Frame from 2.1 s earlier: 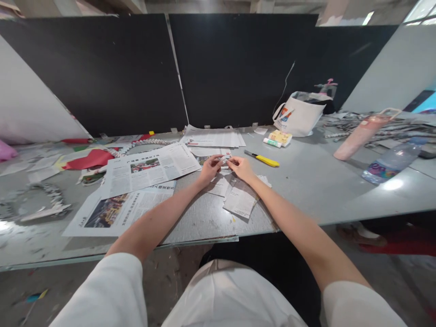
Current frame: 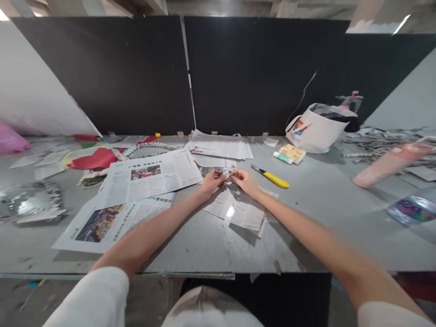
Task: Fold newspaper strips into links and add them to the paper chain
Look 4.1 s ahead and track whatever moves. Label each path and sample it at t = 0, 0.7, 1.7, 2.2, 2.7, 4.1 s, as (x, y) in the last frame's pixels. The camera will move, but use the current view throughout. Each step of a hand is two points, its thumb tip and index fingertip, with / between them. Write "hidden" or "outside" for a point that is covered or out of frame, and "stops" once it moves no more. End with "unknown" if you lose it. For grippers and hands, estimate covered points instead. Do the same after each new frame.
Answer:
left hand: (230, 175)/(222, 175) (229, 178)/(229, 178) (231, 179)/(229, 181) (231, 179)/(227, 182) (231, 179)/(226, 182) (229, 176)/(226, 177)

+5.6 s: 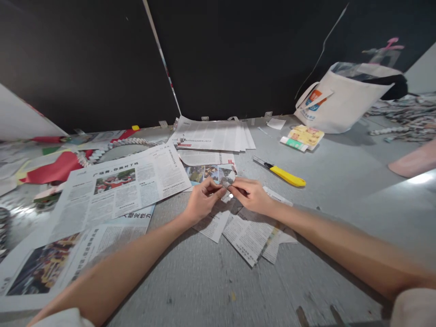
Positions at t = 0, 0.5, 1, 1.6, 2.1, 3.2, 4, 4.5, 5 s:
short folded newspaper chain: (227, 187) (226, 187) (227, 188) (226, 187) (223, 186) (222, 184) (207, 178) (199, 176) hidden
small rectangular newspaper strip: (214, 224) (214, 224) (214, 224) (214, 224) (214, 224) (214, 224) (213, 218) (228, 181) (226, 180)
left hand: (227, 190)/(217, 193) (227, 187)/(216, 192) (228, 188)/(216, 193) (228, 189)/(216, 193) (224, 186)/(216, 189) (223, 183)/(217, 182) (211, 175)/(204, 175) (205, 174)/(196, 174) (212, 177)/(216, 179)
right hand: (230, 188)/(235, 197) (230, 187)/(239, 197) (229, 186)/(237, 198) (228, 186)/(237, 198) (226, 186)/(226, 180) (227, 187)/(226, 184) (220, 204)/(227, 199) (236, 173)/(241, 166) (236, 177)/(232, 175)

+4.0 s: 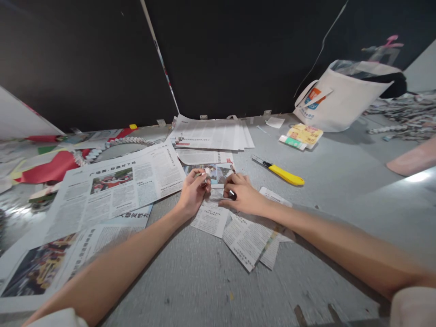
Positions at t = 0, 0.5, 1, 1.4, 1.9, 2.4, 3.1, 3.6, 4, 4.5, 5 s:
small rectangular newspaper strip: (211, 218) (226, 180) (224, 179) (220, 169) (222, 175) (226, 184) (223, 189) (222, 189) (222, 188) (224, 184) (223, 183)
left hand: (208, 174)/(202, 174) (203, 173)/(194, 173) (210, 176)/(214, 178) (210, 172)/(212, 175) (216, 176)/(212, 179) (212, 189)/(213, 190) (223, 185)/(217, 178) (223, 184)/(216, 178) (223, 184)/(218, 180) (223, 183)/(222, 190) (222, 183)/(222, 187)
right hand: (218, 204)/(226, 198) (234, 172)/(239, 165) (234, 176)/(230, 174) (234, 172)/(228, 163) (232, 171)/(231, 166) (242, 176)/(237, 178) (237, 170)/(231, 168) (229, 175)/(229, 169) (230, 175)/(228, 167) (235, 170)/(238, 161) (224, 195)/(212, 178)

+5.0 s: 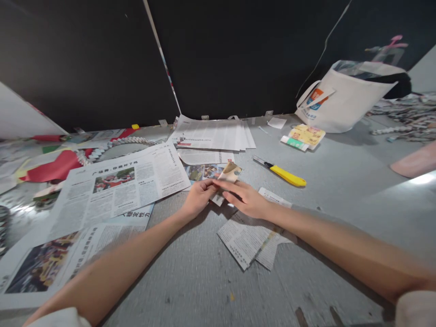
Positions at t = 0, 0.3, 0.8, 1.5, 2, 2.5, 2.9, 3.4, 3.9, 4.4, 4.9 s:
left hand: (223, 183)/(224, 187) (226, 186)/(223, 194) (221, 180)/(219, 187) (211, 172)/(214, 179) (214, 187)/(215, 185) (213, 183)/(219, 183) (229, 187)/(226, 184) (224, 183)/(223, 181) (223, 181)/(227, 176) (223, 182)/(228, 180) (224, 184)/(225, 190)
right hand: (225, 195)/(213, 178) (232, 177)/(221, 170) (234, 171)/(230, 168) (238, 168)/(237, 176) (241, 173)/(239, 173) (239, 177)/(236, 180) (234, 180)/(230, 175) (229, 179)/(228, 180) stops

